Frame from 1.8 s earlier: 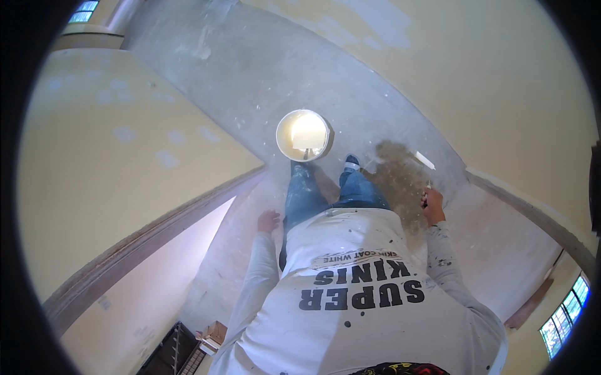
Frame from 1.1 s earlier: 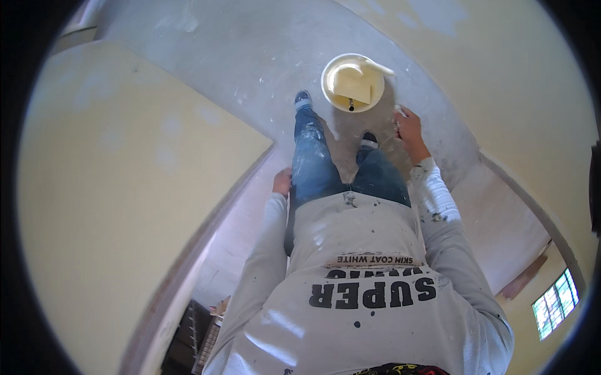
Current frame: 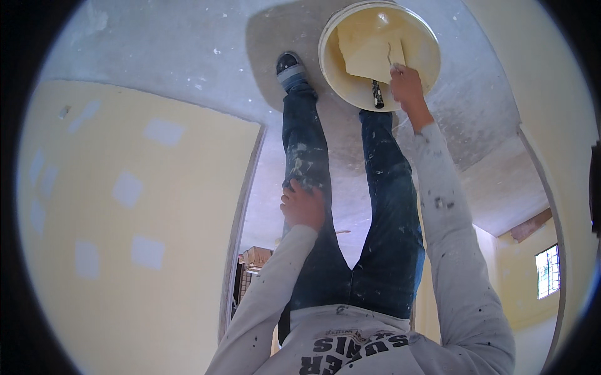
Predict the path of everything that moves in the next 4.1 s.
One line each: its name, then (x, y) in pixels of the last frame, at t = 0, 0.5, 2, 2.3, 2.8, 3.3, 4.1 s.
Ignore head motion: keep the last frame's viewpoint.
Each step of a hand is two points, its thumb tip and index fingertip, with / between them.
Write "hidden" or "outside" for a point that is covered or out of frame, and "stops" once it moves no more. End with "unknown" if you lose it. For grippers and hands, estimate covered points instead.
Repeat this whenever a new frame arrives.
small paint roller: (395, 51) (396, 47) (428, 92) (487, 129) (476, 40) outside outside
white paint bucket: (378, 57) (378, 57) (378, 56) (363, 40) (241, 10) (205, 33) (205, 33)
left hand: (315, 189)/(291, 182) (310, 189)/(289, 181) (298, 40)/(319, 41) (291, 9)/(306, 13) (152, 23)/(171, 17) (133, 34)/(151, 30) (313, 122)/(306, 94)
right hand: (389, 69)/(390, 65) (387, 60)/(387, 63) (434, 195)/(432, 175) (466, 218)/(461, 201) (467, 135)/(463, 117) outside outside

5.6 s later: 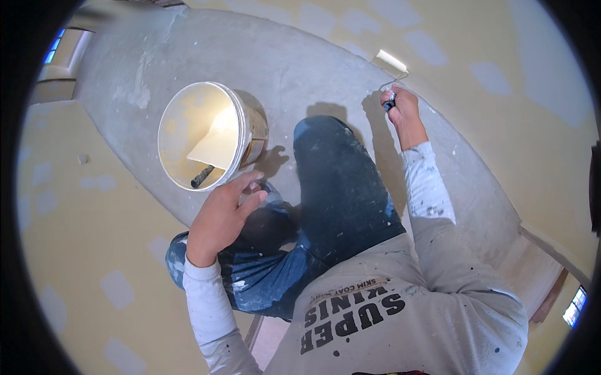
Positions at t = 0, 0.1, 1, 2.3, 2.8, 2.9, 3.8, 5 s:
small paint roller: (393, 62) (391, 66) (374, 50) (350, 53) (340, 49) (339, 49) (352, 53) (401, 54)
left hand: (264, 194)/(259, 176) (263, 196)/(258, 178) (258, 205)/(253, 185) (244, 213)/(240, 192) (239, 215)/(235, 195) (239, 215)/(235, 195) (235, 211)/(230, 193) (246, 206)/(241, 185)
right hand: (394, 87)/(393, 85) (393, 88)/(392, 86) (375, 65)/(375, 65) (347, 61)/(348, 63) (332, 56)/(335, 53) (331, 55)/(335, 53) (348, 67)/(350, 69) (404, 82)/(401, 82)

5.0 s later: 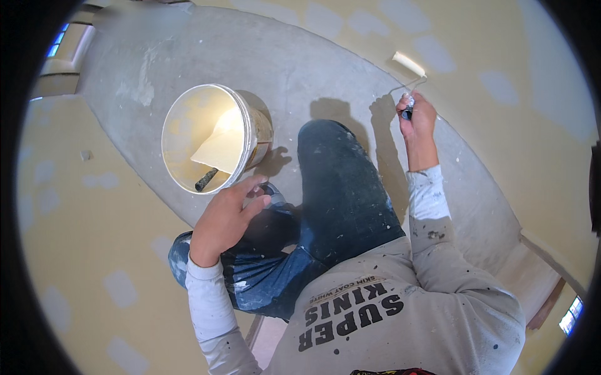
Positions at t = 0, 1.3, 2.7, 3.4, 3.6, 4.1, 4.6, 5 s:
small paint roller: (409, 65) (373, 62) (357, 29) (369, 32) (374, 36) (371, 35) (356, 43) (356, 19)
right hand: (412, 91)/(410, 91) (373, 80)/(372, 80) (345, 48)/(343, 49) (364, 57)/(361, 58) (367, 60)/(365, 61) (363, 57)/(363, 58) (348, 54)/(349, 54) (347, 43)/(345, 43)

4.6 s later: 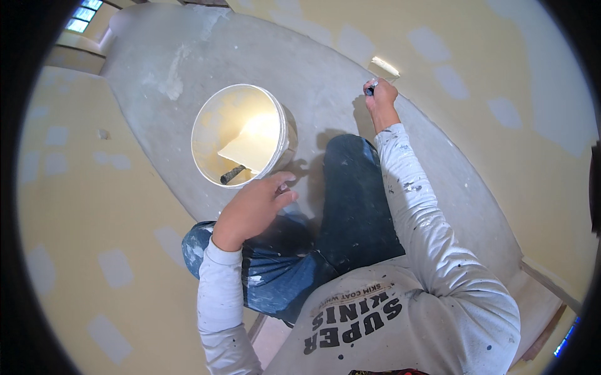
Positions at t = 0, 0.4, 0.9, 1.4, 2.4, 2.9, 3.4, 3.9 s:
small paint roller: (386, 67) (391, 44) (387, 48) (387, 64) (414, 60) (418, 53) (412, 52) (408, 54)
right hand: (378, 76)/(379, 76) (382, 65)/(379, 65) (376, 66)/(375, 68) (378, 77)/(378, 77) (393, 112)/(392, 105) (394, 101)/(396, 95) (388, 100)/(391, 93) (387, 101)/(387, 95)

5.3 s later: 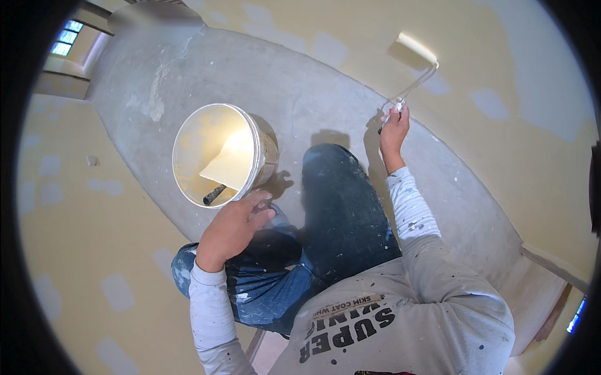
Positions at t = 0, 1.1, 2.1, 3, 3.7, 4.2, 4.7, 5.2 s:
small paint roller: (418, 49) (407, 57) (418, 79) (423, 85) (442, 83) (443, 88) (438, 83) (429, 62)
right hand: (394, 108)/(394, 101) (386, 110)/(387, 102) (397, 128)/(399, 120) (402, 136)/(402, 128) (414, 136)/(416, 128) (416, 139)/(416, 131) (413, 137)/(415, 128) (402, 121)/(405, 113)

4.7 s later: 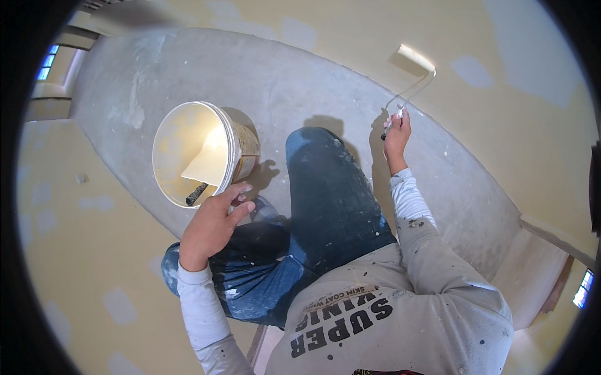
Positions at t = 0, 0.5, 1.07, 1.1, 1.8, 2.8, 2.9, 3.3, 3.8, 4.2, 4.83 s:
small paint roller: (417, 58) (405, 38) (374, 24) (374, 27) (406, 52) (425, 55) (427, 56) (406, 67) (408, 41) (407, 35) (398, 20)
right hand: (395, 114)/(397, 105) (383, 99)/(385, 91) (362, 87)/(361, 81) (361, 88)/(360, 82) (383, 106)/(383, 99) (398, 112)/(399, 104) (400, 111)/(401, 104) (387, 119)/(388, 112) (386, 101)/(386, 93) (381, 94)/(380, 85) (368, 79)/(367, 70)

